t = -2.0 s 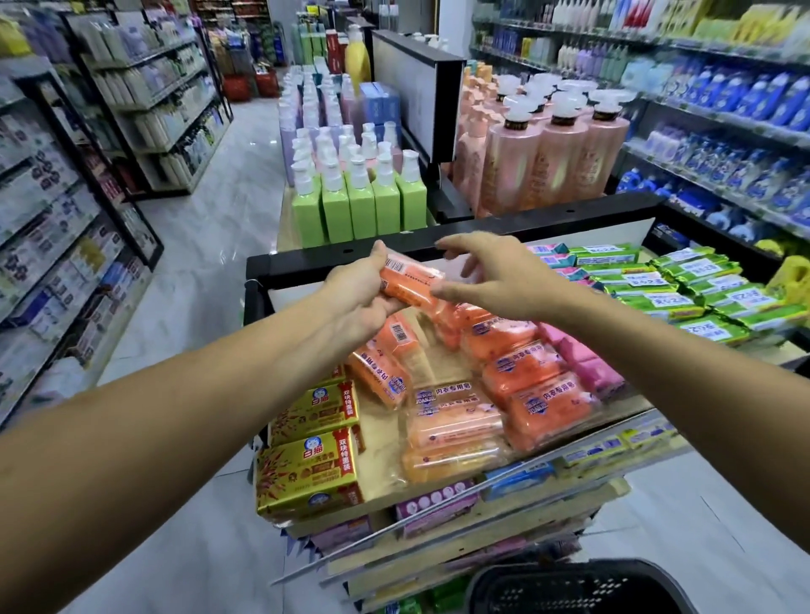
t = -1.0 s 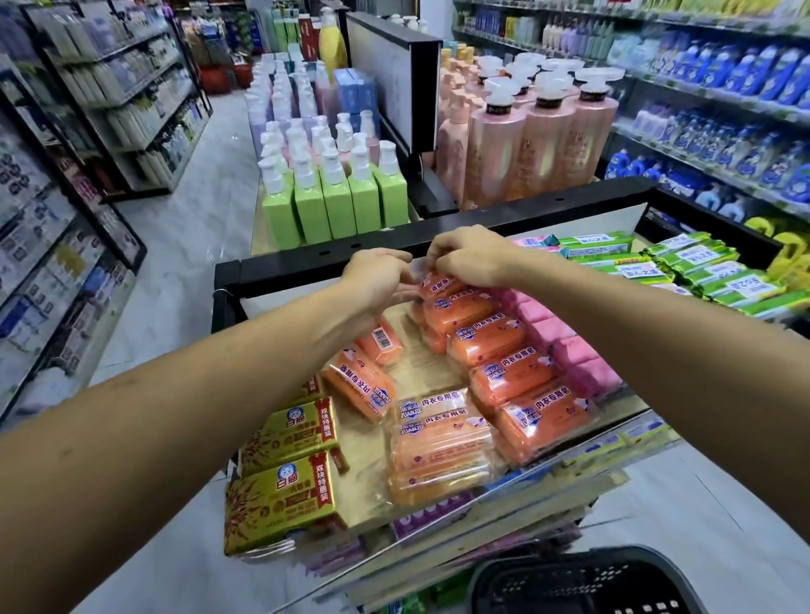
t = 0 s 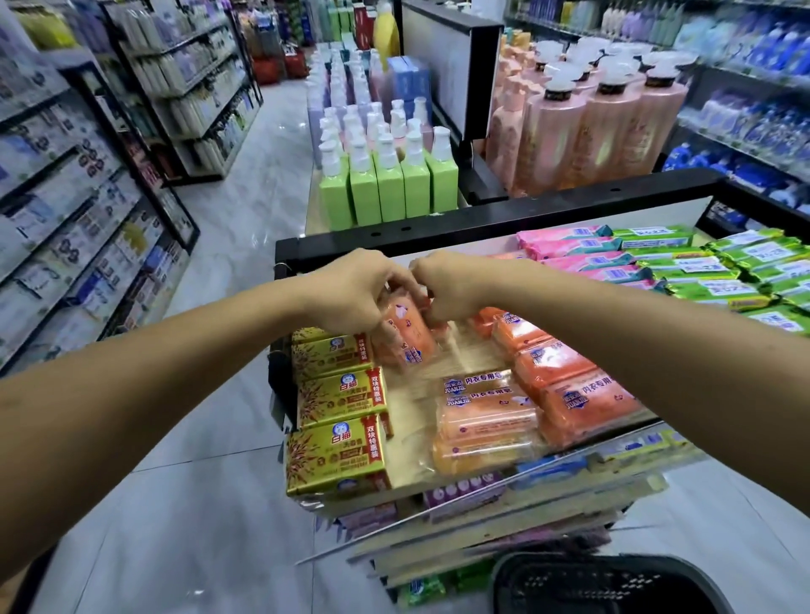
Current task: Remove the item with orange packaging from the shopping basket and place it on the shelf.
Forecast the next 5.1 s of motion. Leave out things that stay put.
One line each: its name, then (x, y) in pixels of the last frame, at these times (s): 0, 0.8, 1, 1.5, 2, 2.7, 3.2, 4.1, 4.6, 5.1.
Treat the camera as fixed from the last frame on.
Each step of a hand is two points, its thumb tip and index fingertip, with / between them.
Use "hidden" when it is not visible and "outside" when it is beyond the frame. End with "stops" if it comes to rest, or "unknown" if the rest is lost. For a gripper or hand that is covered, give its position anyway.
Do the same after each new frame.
orange wrapped soap bar: (405, 332) (418, 327) (440, 353) (454, 359) (454, 359) hidden hidden hidden hidden hidden
orange wrapped soap bar: hidden (443, 246) (461, 243) (470, 261) (451, 334) (460, 358) (463, 371) (462, 368) (461, 374) (463, 367)
orange wrapped soap bar: hidden (388, 342) (388, 342) (388, 342) (388, 342) (392, 332) (391, 306) (456, 329) (456, 346) (463, 332)
left hand: (404, 347)/(425, 304) (447, 301)/(443, 295) (469, 331)/(471, 318) (422, 294)/(440, 300) (400, 318)/(416, 292) (398, 334)/(404, 282) (407, 290)/(410, 242) (477, 339)/(478, 294) (459, 324)/(470, 312) (459, 299)/(465, 287)
right hand: (422, 318)/(417, 301) (424, 235)/(438, 219) (443, 232)/(454, 210) (497, 292)/(506, 258) (481, 365)/(473, 341) (464, 365)/(437, 333) (464, 365)/(433, 357) (494, 361)/(490, 351) (488, 374)/(469, 344) (493, 381)/(475, 358)

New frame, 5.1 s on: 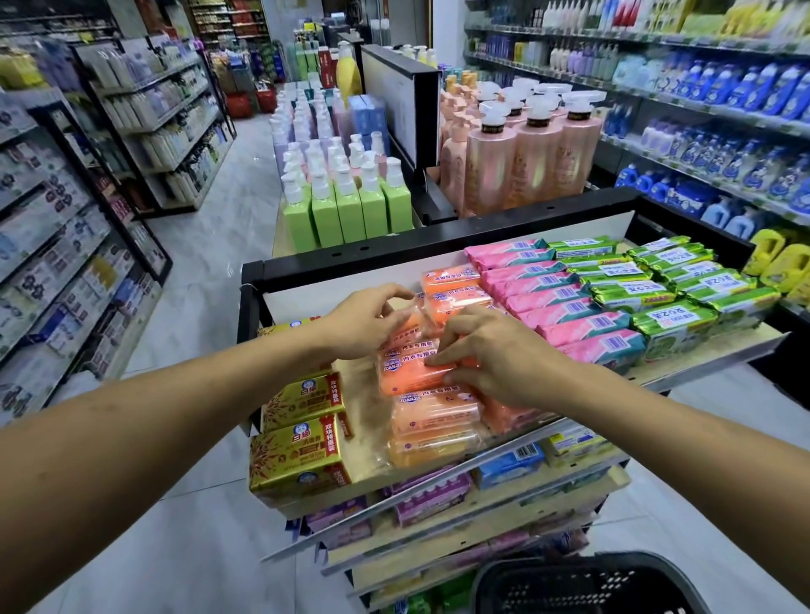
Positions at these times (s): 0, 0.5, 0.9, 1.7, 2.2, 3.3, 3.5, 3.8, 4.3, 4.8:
left hand: (410, 308)/(417, 297) (404, 312)/(418, 322) (416, 309)/(425, 328) (421, 314)/(417, 327) (424, 318)/(418, 331) (405, 343)/(395, 321) (401, 333)/(389, 325) (385, 321)/(379, 312) (390, 334)/(382, 324) (404, 371)/(383, 350)
right hand: (442, 378)/(425, 358) (443, 376)/(429, 357) (433, 339)/(426, 302) (495, 366)/(481, 355) (495, 367)/(481, 357) (465, 341)/(456, 323) (462, 342)/(455, 323) (445, 358)/(439, 330) (435, 378)/(424, 345) (465, 361)/(455, 337)

